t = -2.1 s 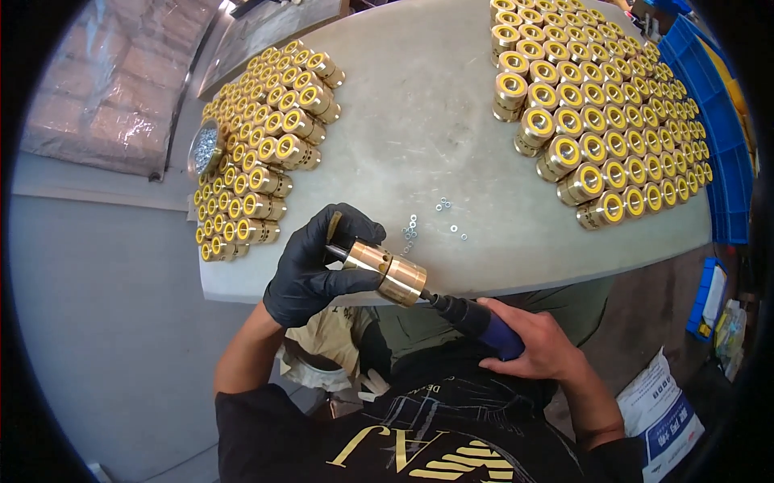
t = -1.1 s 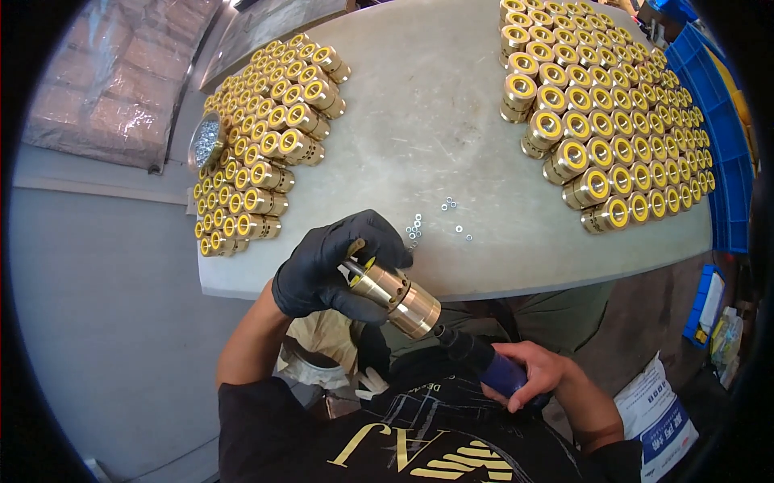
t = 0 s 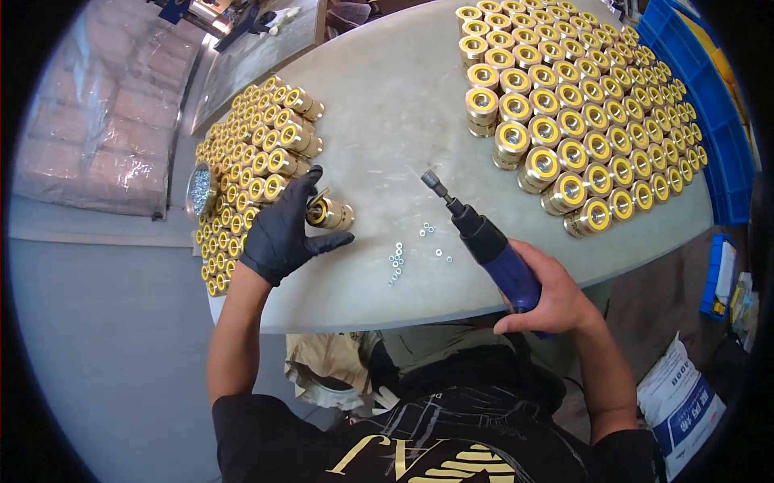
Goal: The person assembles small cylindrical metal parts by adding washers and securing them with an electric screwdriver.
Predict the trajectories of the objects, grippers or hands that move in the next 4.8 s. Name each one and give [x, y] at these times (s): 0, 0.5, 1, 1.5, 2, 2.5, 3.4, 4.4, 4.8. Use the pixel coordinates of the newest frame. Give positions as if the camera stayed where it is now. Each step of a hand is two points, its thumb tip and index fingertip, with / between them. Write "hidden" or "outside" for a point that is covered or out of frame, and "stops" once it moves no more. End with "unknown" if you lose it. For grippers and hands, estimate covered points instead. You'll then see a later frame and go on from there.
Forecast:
blue and black electric screwdriver: [493, 251] [495, 256] [495, 270] [542, 272] [526, 269] [569, 240] [495, 314] [518, 309] [521, 304]
small T-handle socket wrench: [314, 203] [311, 205] hidden hidden hidden hidden [385, 270] [420, 221] [409, 202]
brass cylinder with yellow end: [330, 215] [333, 213] [371, 96] [593, 5] [610, 23] hidden hidden hidden hidden
left hand: [339, 231]/[317, 174] [335, 241]/[315, 178] [367, 102]/[357, 77] [600, 3]/outside [617, 13]/[609, 9] [461, 144]/[460, 124] [409, 248]/[417, 248] [416, 235]/[417, 217] [405, 205]/[404, 193]
right hand: [495, 335]/[495, 244] [498, 335]/[497, 245] [511, 351]/[495, 258] [514, 336]/[524, 266] [500, 338]/[519, 265] [526, 325]/[550, 231] [494, 363]/[504, 290] [505, 365]/[522, 290] [507, 362]/[526, 285]

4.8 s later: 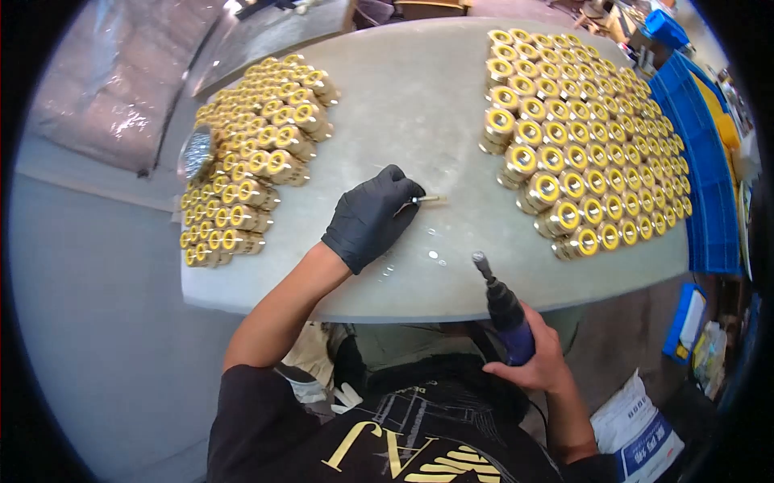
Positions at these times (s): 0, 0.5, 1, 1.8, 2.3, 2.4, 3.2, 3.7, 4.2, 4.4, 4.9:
blue and black electric screwdriver: [507, 316] [502, 312] [501, 312] [456, 327] [456, 333] [456, 335] [455, 359] [495, 267] [498, 258] [487, 270] [487, 284]
small T-handle socket wrench: [416, 202] [274, 151] [283, 161] [314, 225] [330, 240] [331, 241] [333, 254] [339, 179] [334, 177] hidden hidden
brass cylinder with yellow end: [287, 168] [287, 168] [298, 177] [359, 261] [378, 276] [379, 278] [375, 294] [347, 196] [344, 193] [343, 199] [393, 60]
left hand: [412, 204]/[413, 192] [274, 161]/[270, 153] [304, 182]/[286, 152] [353, 264]/[352, 224] [372, 294]/[366, 240] [373, 297]/[367, 243] [361, 318]/[380, 254] [349, 218]/[349, 165] [349, 215]/[349, 156] [346, 214]/[342, 174] [394, 66]/[386, 47]
right hand: [486, 370]/[514, 299] [481, 369]/[505, 295] [480, 369]/[505, 295] [464, 368]/[473, 304] [465, 373]/[470, 309] [466, 374]/[469, 311] [477, 419]/[447, 358] [483, 341]/[500, 257] [489, 336]/[499, 254] [485, 344]/[493, 262] [488, 350]/[492, 268]

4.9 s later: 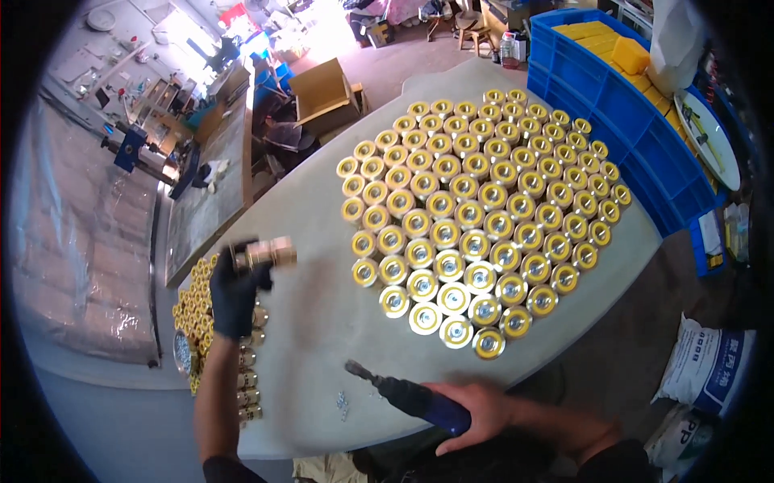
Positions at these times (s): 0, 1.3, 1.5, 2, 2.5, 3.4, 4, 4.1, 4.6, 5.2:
blue and black electric screwdriver: [418, 401] [479, 367] [477, 360] [465, 400] [434, 433] [435, 431] [452, 410] [459, 399] [440, 376] [443, 378]
small T-handle socket wrench: hidden hidden [315, 364] [329, 379] [323, 416] [312, 383] [329, 377] [295, 358] [227, 326] [243, 360]
brass cylinder with yellow end: [245, 334] [245, 334] [245, 334] [245, 334] [245, 334] [245, 334] [245, 334] [245, 334] [245, 334] [250, 315]
left hand: [267, 262]/[256, 244] [365, 173]/[371, 157] [325, 364]/[323, 351] [338, 378]/[330, 374] [324, 405]/[336, 397] [320, 389]/[321, 382] [327, 380]/[320, 370] [298, 366]/[289, 358] [231, 331]/[226, 328] [266, 344]/[249, 310]
right hand: [439, 450]/[420, 385] [445, 442]/[453, 387] [451, 432]/[464, 345] [452, 464]/[457, 384] [441, 468]/[431, 416] [442, 467]/[427, 416] [450, 458]/[447, 398] [452, 453]/[451, 392] [439, 442]/[444, 377] [440, 443]/[443, 380]

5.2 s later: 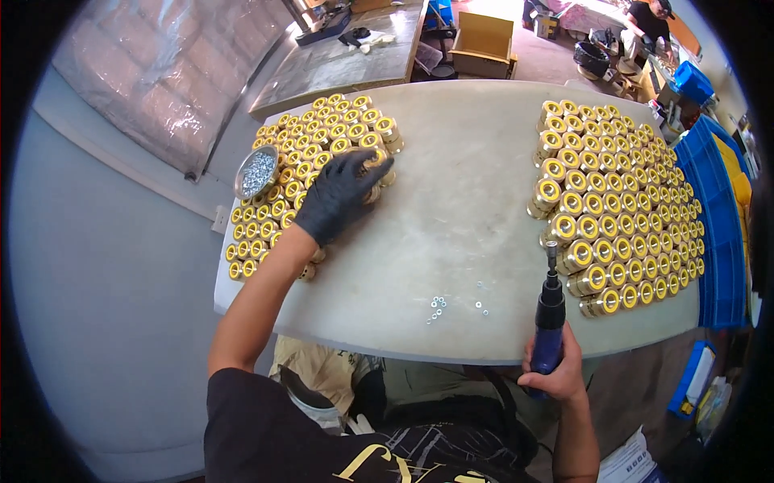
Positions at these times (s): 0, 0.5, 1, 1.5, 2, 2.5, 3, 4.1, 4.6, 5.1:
blue and black electric screwdriver: [549, 319] [493, 366] [492, 372] [489, 376] [488, 408] [529, 332] [539, 307] [550, 339] [553, 326] [560, 322]
small T-handle socket wrench: [360, 203] [379, 249] [402, 276] [405, 284] [405, 303] [397, 254] [391, 223] hidden hidden hidden
brass cylinder with yellow end: [379, 168] [412, 283] [434, 313] [434, 319] [432, 341] [409, 237] [396, 236] [618, 104] [615, 112] hidden
left hand: [370, 206]/[387, 162] [411, 276]/[408, 247] [434, 314]/[433, 272] [432, 326]/[433, 283] [420, 366]/[441, 308] [414, 253]/[413, 224] [397, 246]/[394, 189] [627, 103]/[621, 87] [629, 110]/[620, 105] [640, 112]/[634, 109]
right hand: [516, 382]/[539, 324] [492, 406]/[512, 349] [491, 407]/[508, 352] [487, 417]/[501, 360] [497, 457]/[476, 411] [517, 404]/[526, 329] [526, 377]/[530, 306] [526, 386]/[541, 325] [528, 384]/[550, 310] [530, 379]/[551, 313]

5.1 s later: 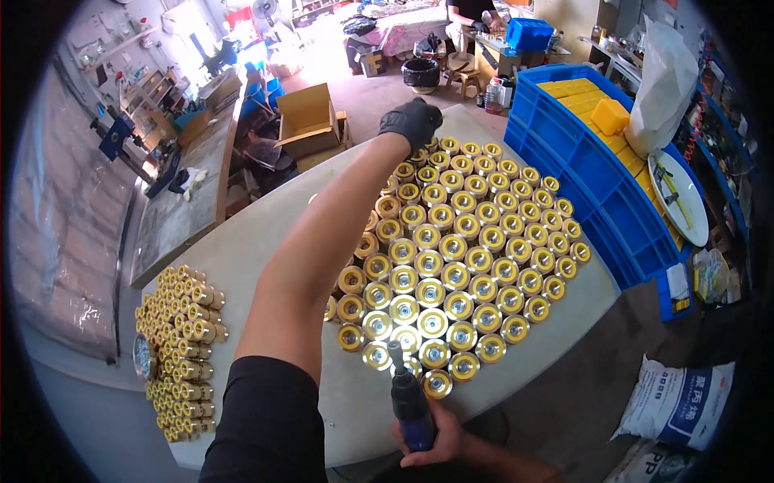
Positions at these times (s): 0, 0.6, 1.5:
blue and black electric screwdriver: [410, 403] [417, 396] [387, 457]
small T-handle socket wrench: hidden [272, 391] [274, 443]
left hand: [440, 126]/[435, 125] [281, 393]/[276, 377] [275, 431]/[283, 427]
right hand: [401, 462]/[395, 400] [405, 462]/[403, 381] outside/[382, 443]

